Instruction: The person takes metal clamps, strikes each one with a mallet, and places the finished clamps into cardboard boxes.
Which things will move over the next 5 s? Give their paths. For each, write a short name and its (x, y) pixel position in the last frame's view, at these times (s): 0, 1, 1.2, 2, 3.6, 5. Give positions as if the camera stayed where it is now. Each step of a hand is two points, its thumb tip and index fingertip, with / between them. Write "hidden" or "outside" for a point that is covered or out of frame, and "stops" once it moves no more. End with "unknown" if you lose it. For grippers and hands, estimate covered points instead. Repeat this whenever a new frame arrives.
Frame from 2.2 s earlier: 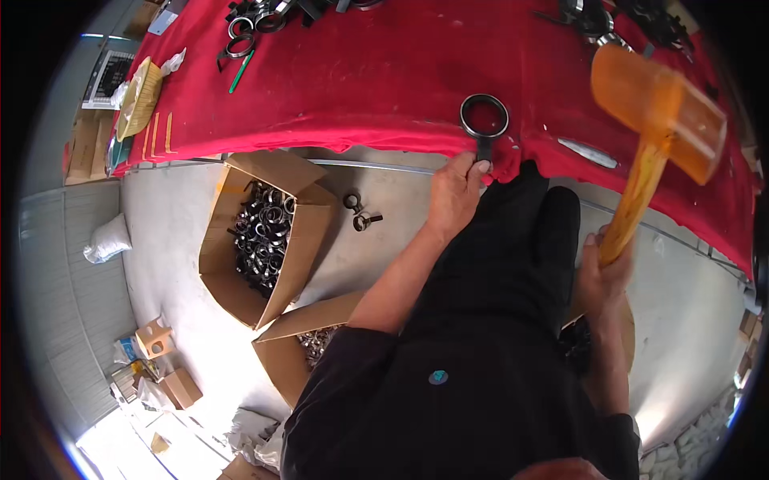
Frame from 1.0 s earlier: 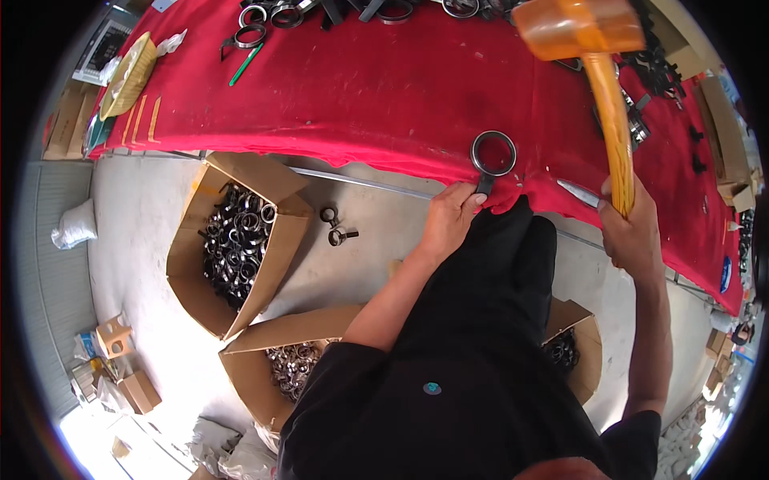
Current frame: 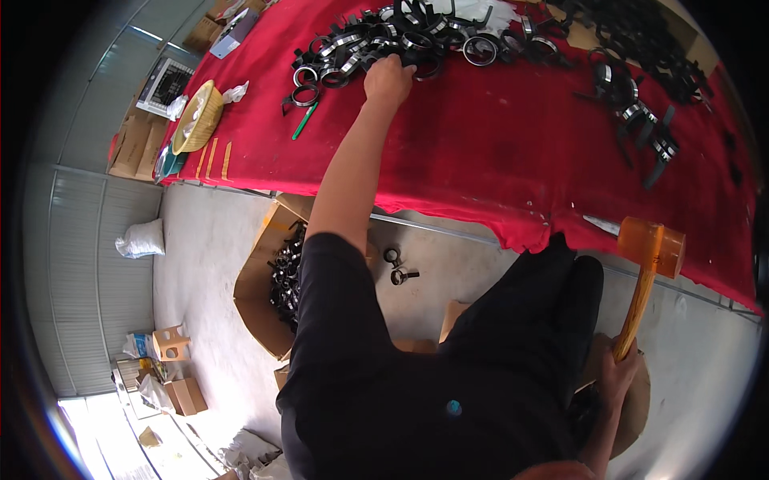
orange mallet with wooden handle: (645, 276) (603, 255) (596, 253) (739, 217) (602, 182) (646, 135)
black and steel ring clamp: (382, 58) (518, 197) (517, 195) (519, 196) (468, 208) hidden
left hand: (410, 66)/(399, 63) (513, 237)/(515, 238) (514, 231)/(512, 239) (520, 232)/(509, 241) (470, 247)/(476, 251) (331, 169)/(324, 158)
right hand: (611, 345)/(616, 343) (580, 337)/(586, 332) (578, 333)/(586, 330) (656, 268)/(663, 267) (576, 289)/(583, 278) (634, 216)/(638, 213)

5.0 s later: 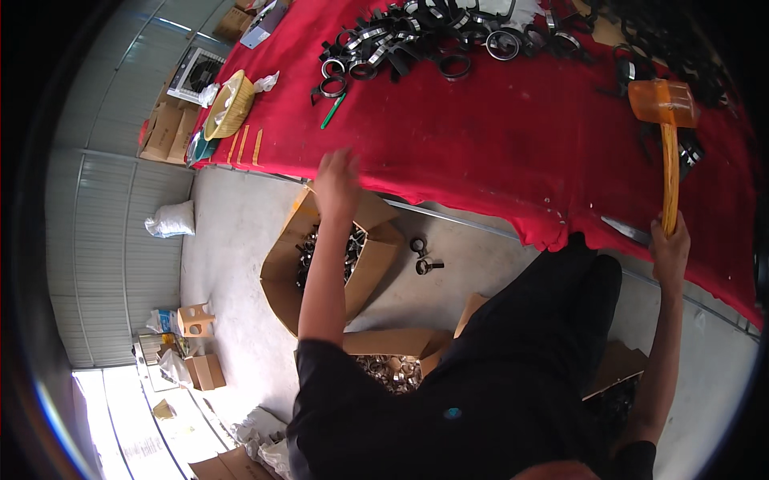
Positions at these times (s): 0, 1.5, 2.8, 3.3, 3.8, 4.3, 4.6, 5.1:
orange mallet with wooden handle: (669, 136) (671, 130) (713, 162) (699, 93) (641, 137) (670, 131) (665, 130) (658, 125)
black and steel ring clamp: (454, 66) (529, 178) (536, 187) (545, 191) (495, 197) hidden hidden hidden
left hand: (354, 158)/(348, 148) (529, 214)/(536, 227) (530, 219)/(529, 237) (534, 222)/(533, 237) (490, 230)/(498, 237) (338, 203)/(327, 199) (516, 73)/(504, 45) (486, 27)/(492, 35)
right hand: (655, 220)/(659, 216) (663, 218)/(671, 214) (642, 272)/(655, 268) (667, 230)/(680, 215) (634, 251)/(640, 243) (664, 215)/(669, 215) (662, 213)/(667, 211) (657, 212)/(663, 210)

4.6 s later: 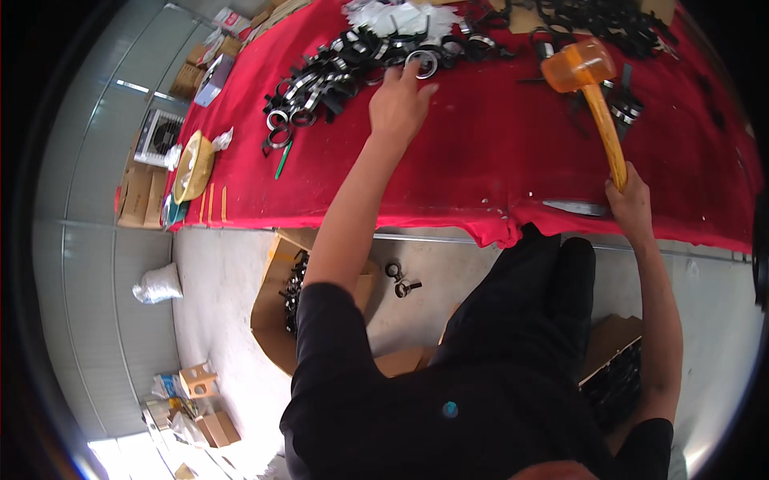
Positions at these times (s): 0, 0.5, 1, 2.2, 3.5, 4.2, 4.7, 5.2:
orange mallet with wooden handle: (594, 96) (585, 94) (577, 100) (635, 143) (535, 94) (678, 129) (670, 118) (673, 118)
black and steel ring clamp: (421, 64) (417, 58) (448, 162) (465, 192) (471, 192) hidden hidden hidden
black and steel ring clamp: hidden hidden (581, 91) (581, 91) (581, 91) (581, 91) (581, 91) (455, 183)
left hand: (434, 88)/(417, 64) (399, 51)/(407, 57) (429, 200)/(433, 195) (470, 230)/(472, 234) (465, 229)/(467, 231) (366, 206)/(353, 205) (564, 115)/(546, 104) (448, 200)/(426, 187)
right hand: (610, 179)/(616, 174) (604, 180)/(611, 175) (604, 182)/(610, 175) (585, 257)/(599, 248) (572, 207)/(578, 197) (653, 189)/(656, 190) stops

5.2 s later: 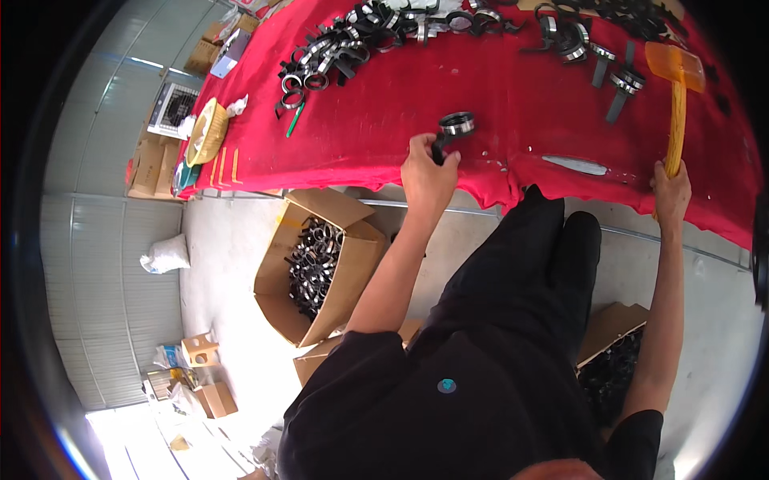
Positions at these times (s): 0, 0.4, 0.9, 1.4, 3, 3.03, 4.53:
orange mallet with wooden handle: (678, 96) (607, 151) (563, 149) (564, 142) (534, 76) (542, 65) (681, 97)
black and steel ring clamp: (455, 126) (454, 157) (457, 147) (464, 149) (457, 150) (457, 150) (291, 220)
left hand: (453, 155)/(432, 141) (463, 184)/(457, 179) (464, 176)/(470, 178) (473, 179)/(480, 189) (463, 177)/(473, 186) (462, 177)/(472, 185) (299, 233)/(288, 234)
right hand: (659, 159)/(663, 163) (574, 239)/(584, 235) (557, 240)/(570, 234) (564, 232)/(575, 217) (576, 186)/(577, 176) (579, 184)/(580, 173) (664, 173)/(668, 170)

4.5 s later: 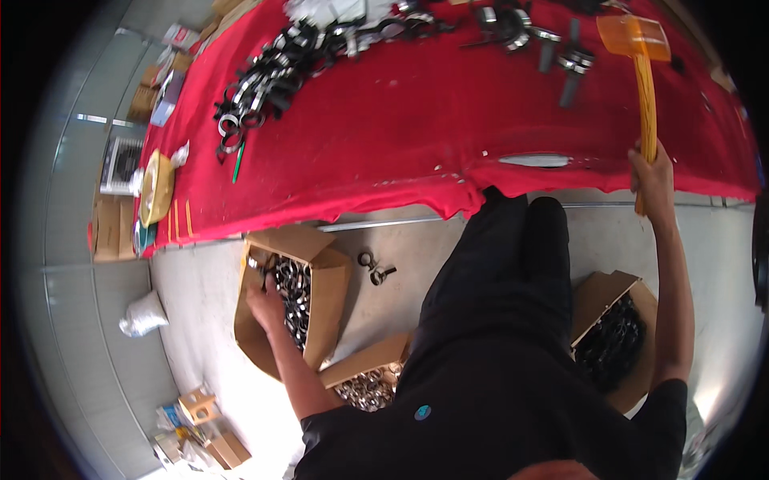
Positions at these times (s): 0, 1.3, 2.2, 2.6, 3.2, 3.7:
orange mallet with wooden handle: (643, 72) (651, 79) (579, 141) (602, 9) (477, 97) (571, 48)
black and steel ring clamp: (576, 62) (431, 159) (432, 164) (429, 166) (436, 166) (429, 167)
left hand: (270, 274)/(260, 277) (436, 189)/(443, 195) (444, 193)/(446, 207) (447, 196)/(446, 208) (456, 197)/(453, 208) (441, 196)/(446, 207)
right hand: (632, 151)/(636, 147) (628, 142)/(633, 143) (555, 231)/(566, 217) (565, 176)/(571, 161) (545, 179)/(543, 162) (575, 190)/(583, 181)

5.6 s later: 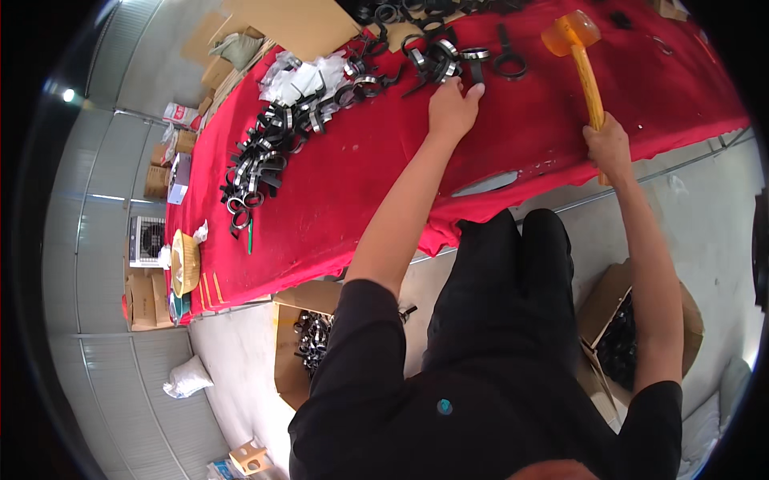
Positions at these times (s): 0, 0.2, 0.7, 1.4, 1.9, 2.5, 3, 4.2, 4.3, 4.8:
orange mallet with wooden handle: (583, 66) (581, 67) (592, 60) (514, 132) (462, 37) (415, 132) (507, 83) (606, 61) stops
black and steel ring clamp: (475, 58) (483, 62) (388, 210) (395, 219) (397, 217) (404, 211) (360, 249) hidden hidden hidden
black and steel ring clamp: (509, 64) (509, 64) (509, 64) (509, 64) (509, 64) (509, 64) (509, 64) (509, 64) (513, 73) (500, 136)
left hand: (473, 88)/(457, 78) (492, 79)/(482, 79) (404, 233)/(415, 236) (414, 241)/(426, 249) (420, 240)/(428, 249) (426, 235)/(432, 246) (377, 276)/(389, 273) (486, 60)/(497, 52) (484, 65)/(489, 58) (469, 155)/(475, 108)
right hand: (585, 128)/(591, 130) (593, 132)/(599, 131) (592, 127)/(601, 130) (520, 241)/(533, 231) (494, 199)/(500, 191) (487, 190)/(479, 173) (545, 183)/(550, 172) (595, 113)/(603, 116) stops

